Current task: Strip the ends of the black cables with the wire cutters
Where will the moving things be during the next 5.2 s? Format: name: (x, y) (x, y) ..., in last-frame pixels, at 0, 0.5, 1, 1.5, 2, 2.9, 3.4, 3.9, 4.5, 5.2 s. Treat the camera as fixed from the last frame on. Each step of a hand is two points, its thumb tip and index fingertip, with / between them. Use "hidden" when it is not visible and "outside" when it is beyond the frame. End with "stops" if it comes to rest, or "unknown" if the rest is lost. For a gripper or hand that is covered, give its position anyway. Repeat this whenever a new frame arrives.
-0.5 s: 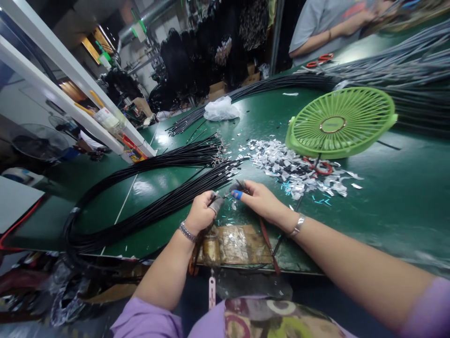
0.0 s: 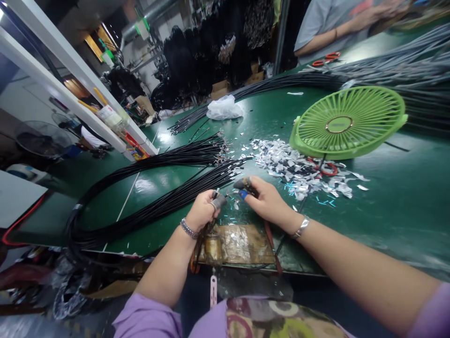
small black wire cutters: (250, 189) (243, 190) (241, 193) (241, 189) (241, 190) (240, 193) (241, 193) (250, 189) (245, 188) (246, 191)
left hand: (230, 195)/(222, 203) (232, 196)/(223, 204) (231, 196)/(223, 205) (235, 203)/(225, 208) stops
right hand: (241, 195)/(237, 195) (229, 195)/(233, 200) (231, 198)/(230, 199) (230, 198)/(235, 199) (230, 198)/(235, 199) (231, 204)/(235, 202) (231, 205)/(235, 202) (232, 198)/(233, 189) (230, 192)/(237, 198) (232, 200)/(236, 200)

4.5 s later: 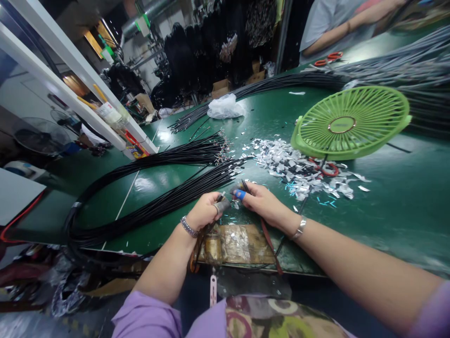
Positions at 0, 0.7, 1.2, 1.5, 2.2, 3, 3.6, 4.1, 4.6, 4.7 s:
left hand: (236, 201)/(225, 207) (236, 201)/(226, 207) (236, 203)/(228, 207) (229, 197)/(224, 203) (232, 197)/(224, 203) (233, 203)/(226, 201) (228, 196)/(221, 202) (224, 192)/(218, 199) (229, 195)/(220, 196) (229, 196)/(221, 197)
right hand: (231, 191)/(238, 197) (232, 200)/(237, 199) (233, 200)/(237, 200) (237, 199)/(233, 194) (239, 204)/(225, 186) (236, 201)/(235, 194) (235, 199)/(233, 191) (235, 196)/(234, 194) (232, 198)/(234, 189) (231, 198)/(234, 188)

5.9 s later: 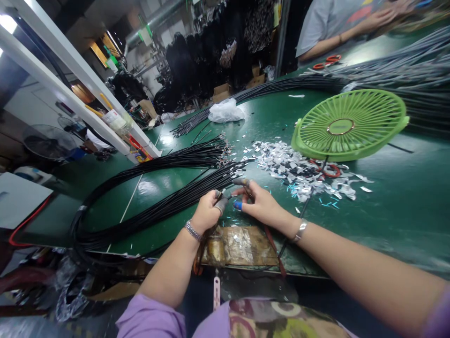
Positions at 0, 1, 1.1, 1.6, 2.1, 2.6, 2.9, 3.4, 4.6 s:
small black wire cutters: (247, 192) (241, 198) (241, 198) (242, 199) (258, 185) (239, 205) (246, 211) (249, 213) (243, 317)
small bunch of black cables: (216, 202) (219, 204) (219, 204) (221, 206) (217, 208) (217, 209) (221, 215) (199, 271) (209, 332)
left hand: (230, 199)/(224, 202) (232, 204)/(228, 205) (230, 205)/(228, 205) (230, 208)/(232, 209) (236, 209)/(231, 210) (231, 209)/(225, 213) (239, 224)/(230, 225) (222, 284)/(223, 274) (228, 336)/(226, 335)
right hand: (237, 203)/(236, 189) (244, 205)/(232, 197) (244, 206)/(233, 199) (248, 207)/(240, 204) (241, 193)/(241, 191) (245, 210)/(236, 212) (243, 223)/(247, 225) (239, 224)/(244, 223) outside/(240, 336)

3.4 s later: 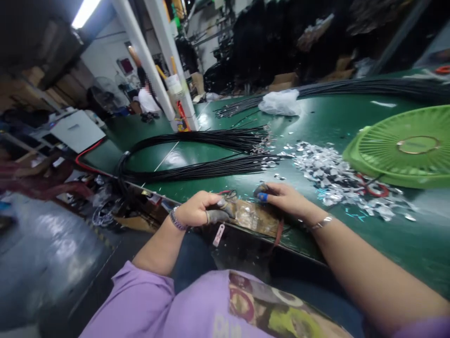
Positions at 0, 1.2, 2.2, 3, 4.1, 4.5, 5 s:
small black wire cutters: (268, 192) (233, 253) (233, 239) (228, 249) (241, 252) (254, 261) (246, 267)
small bunch of black cables: (214, 208) (203, 255) (201, 243) (204, 243) (212, 257) (227, 260) (230, 261)
left hand: (231, 218)/(231, 218) (216, 260)/(213, 263) (208, 245)/(207, 247) (215, 246)/(211, 250) (224, 259)/(223, 267) (235, 265)/(234, 270) (231, 260)/(234, 260)
right hand: (256, 196)/(259, 198) (214, 261)/(225, 264) (219, 233)/(225, 245) (218, 229)/(218, 239) (227, 251)/(230, 259) (235, 259)/(242, 265) (244, 266)/(248, 278)

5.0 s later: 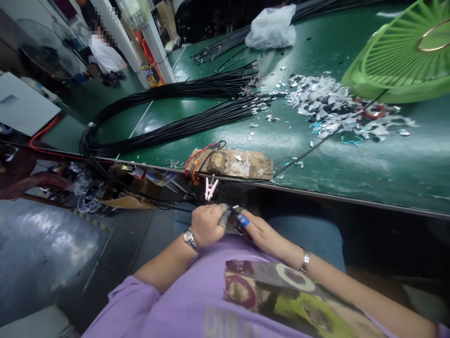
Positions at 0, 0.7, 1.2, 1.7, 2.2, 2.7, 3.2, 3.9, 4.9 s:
small black wire cutters: (238, 217) (237, 220) (240, 217) (242, 214) (245, 212) (245, 211) (248, 207) (242, 211) (247, 211)
small bunch of black cables: (221, 215) (222, 214) (218, 210) (214, 213) (213, 215) (219, 217) (215, 216) (209, 214) (216, 217)
left hand: (223, 214)/(226, 214) (220, 215)/(225, 211) (222, 211)/(222, 216) (224, 218)/(220, 223) (224, 218)/(220, 226) (222, 221)/(223, 222) (222, 220)/(222, 223) (220, 214)/(219, 219) (225, 220)/(222, 230)
right hand: (236, 216)/(240, 226) (233, 211)/(239, 223) (229, 213)/(239, 226) (230, 217)/(232, 218) (230, 218)/(232, 211) (232, 218)/(234, 207) (240, 210)/(241, 211) (231, 215)/(239, 221) (229, 218)/(237, 217)

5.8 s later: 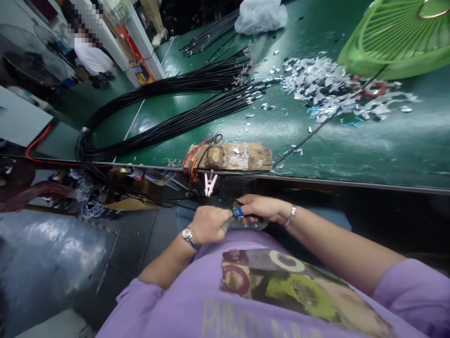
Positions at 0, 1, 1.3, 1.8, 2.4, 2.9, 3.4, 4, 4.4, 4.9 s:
small black wire cutters: (239, 203) (240, 203) (240, 205) (239, 204) (245, 205) (244, 206) (238, 212) (237, 212) (237, 212) (239, 219)
small bunch of black cables: (224, 215) (222, 215) (222, 215) (220, 211) (216, 212) (219, 211) (220, 213) (218, 213) (217, 213) (214, 212)
left hand: (224, 223)/(226, 222) (224, 220)/(223, 223) (226, 220)/(224, 224) (224, 214)/(225, 215) (226, 216)/(222, 225) (223, 215)/(221, 219) (221, 216)/(220, 218) (221, 217)/(221, 218) (221, 214)/(221, 217) (219, 212)/(220, 214)
right hand: (232, 215)/(240, 217) (231, 217)/(239, 217) (233, 220)/(241, 220) (229, 205)/(235, 212) (231, 215)/(234, 214) (237, 210)/(242, 210) (245, 213)/(244, 212) (243, 215)/(243, 216) (243, 216)/(242, 216) (243, 220)/(242, 220)

